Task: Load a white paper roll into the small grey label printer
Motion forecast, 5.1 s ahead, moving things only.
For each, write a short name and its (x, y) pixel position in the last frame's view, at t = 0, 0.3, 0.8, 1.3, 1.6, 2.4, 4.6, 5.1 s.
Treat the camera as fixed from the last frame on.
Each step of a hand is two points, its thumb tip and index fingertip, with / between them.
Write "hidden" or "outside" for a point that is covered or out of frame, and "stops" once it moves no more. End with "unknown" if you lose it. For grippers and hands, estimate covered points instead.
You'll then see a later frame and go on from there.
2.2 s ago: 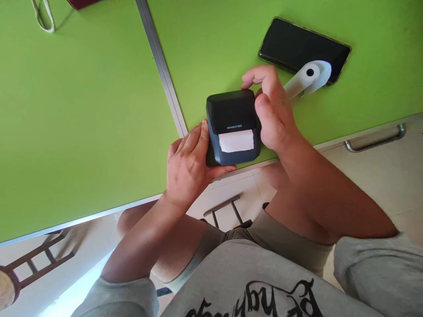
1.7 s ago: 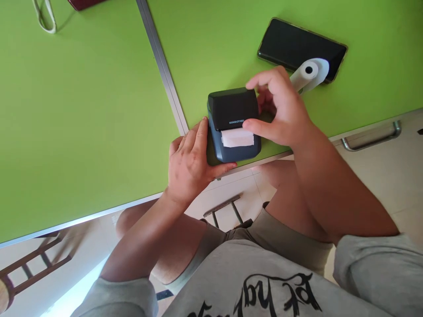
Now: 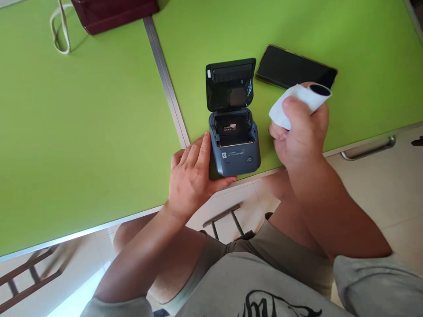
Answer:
small grey label printer with hinged lid: (233, 128) (233, 128) (233, 128) (232, 128) (233, 128) (232, 134) (233, 129) (236, 139)
white paper roll with wide black core: (299, 103) (283, 114) (267, 109) stops
white paper roll with narrow core: (304, 96) (304, 96) (304, 96) (304, 96) (304, 96) (236, 119) (237, 142) (242, 153)
left hand: (241, 180)/(208, 133) (241, 179)/(209, 133) (242, 181)/(209, 133) (242, 181)/(209, 132) (243, 181)/(208, 132) (240, 178)/(209, 134) (236, 178)/(233, 153) (236, 178)/(233, 150)
right hand: (284, 101)/(284, 99) (260, 115)/(272, 117) (259, 119)/(266, 103) (299, 110)/(317, 66) (292, 109)/(305, 69) (243, 122)/(227, 111) (255, 121)/(265, 69) (259, 123)/(259, 108)

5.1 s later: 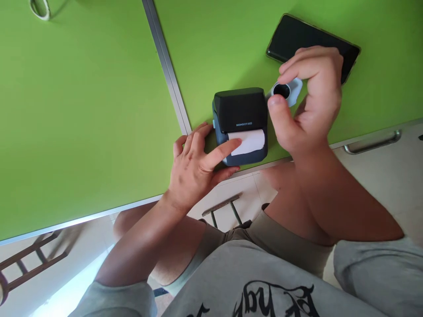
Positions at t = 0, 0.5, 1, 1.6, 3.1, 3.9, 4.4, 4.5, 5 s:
small grey label printer with hinged lid: (241, 126) (239, 125) (239, 126) (241, 126) (232, 117) stops
white paper roll with narrow core: (247, 142) (245, 141) (245, 141) (245, 141) (245, 141) (244, 105) (329, 63) (319, 66) (317, 52)
left hand: (239, 168)/(237, 138) (241, 168)/(227, 127) (243, 169)/(214, 121) (241, 167)/(218, 123) (241, 177)/(205, 112) (239, 176)/(206, 112) (240, 176)/(203, 109) stops
right hand: (271, 105)/(272, 87) (244, 121)/(245, 99) (291, 106)/(283, 103) (261, 123)/(274, 129) (250, 84)/(268, 90) (250, 116)/(243, 88) (293, 75)/(310, 68) (291, 78)/(307, 66) (275, 106)/(283, 77)

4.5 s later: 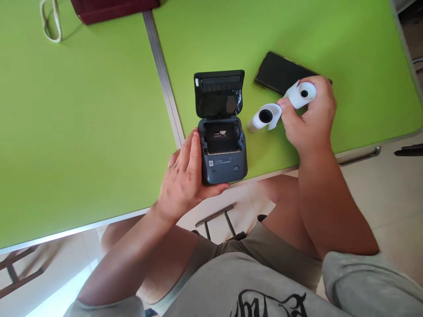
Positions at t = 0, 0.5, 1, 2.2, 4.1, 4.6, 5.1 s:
small grey label printer with hinged lid: (222, 137) (223, 136) (223, 137) (222, 134) (224, 135) (223, 148) (224, 149)
white paper roll with wide black core: (264, 118) (264, 118) (274, 123) (222, 146) (226, 148) (228, 160) (228, 160)
white paper roll with narrow core: (299, 96) (287, 99) stops
left hand: (231, 188)/(198, 128) (231, 187)/(199, 129) (233, 190)/(201, 129) (229, 186)/(219, 149) (229, 186)/(227, 159) (231, 187)/(217, 144) (232, 187)/(217, 144)
right hand: (277, 102)/(290, 94) (262, 127)/(267, 105) (252, 134)/(278, 110) (223, 159)/(224, 160) unknown

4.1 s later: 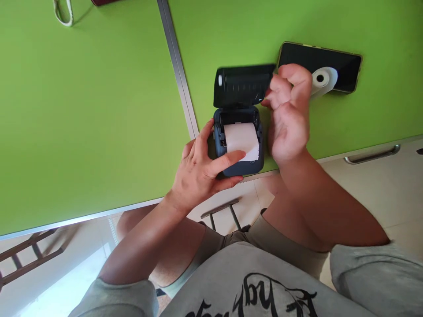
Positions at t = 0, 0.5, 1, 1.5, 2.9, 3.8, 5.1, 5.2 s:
small grey label printer with hinged lid: (239, 125) (239, 139) stops
white paper roll with wide black core: (241, 139) (244, 151) stops
left hand: (242, 178)/(241, 151) (244, 179)/(232, 135) (245, 179)/(231, 135) (247, 181)/(219, 127) (148, 114)/(162, 149) (111, 116)/(189, 92) (216, 161)/(199, 173) (211, 159)/(189, 186)

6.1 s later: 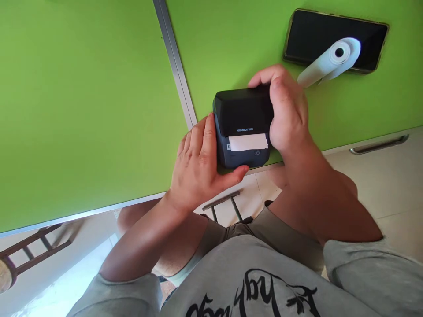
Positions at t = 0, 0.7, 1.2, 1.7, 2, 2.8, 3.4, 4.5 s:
small grey label printer with hinged lid: (242, 128) (243, 128) (245, 128) (244, 128) (244, 128) (242, 116) stops
white paper roll with wide black core: (248, 142) (248, 142) (248, 142) (248, 142) (248, 142) (243, 124) (356, 54) (293, 100)
left hand: (254, 171)/(220, 113) (249, 173)/(219, 115) (248, 173)/(223, 119) (249, 175)/(218, 115) stops
right hand: (274, 77)/(248, 98) (287, 72)/(253, 94) (283, 78)/(249, 86) (239, 125)/(247, 88) (251, 128)/(248, 90) (254, 112)/(241, 107) (329, 69)/(293, 51) (333, 89)/(373, 33)

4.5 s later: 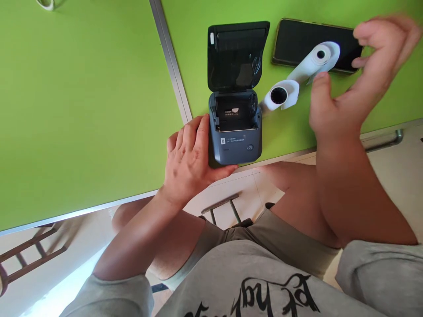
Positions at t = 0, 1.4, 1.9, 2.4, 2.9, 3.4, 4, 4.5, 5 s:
small grey label printer with hinged lid: (235, 113) (236, 113) (234, 112) (234, 112) (223, 104) stops
white paper roll with narrow core: (315, 63) (321, 67) (308, 93) hidden (230, 133) (215, 148) (215, 143) (216, 145) (220, 140)
left hand: (242, 165)/(210, 116) (243, 166)/(208, 116) (238, 166)/(210, 118) (239, 166)/(210, 119) (244, 174)/(207, 110) (243, 165)/(220, 124) (244, 166)/(215, 123) (241, 167)/(212, 124) (240, 154)/(218, 124)
right hand: (318, 87)/(347, 37) (302, 83)/(309, 67) (242, 118)/(250, 92) (287, 82)/(278, 68) (241, 162)/(234, 110) (225, 162)/(219, 132) (246, 131)/(251, 111) (283, 108)/(290, 84) unknown

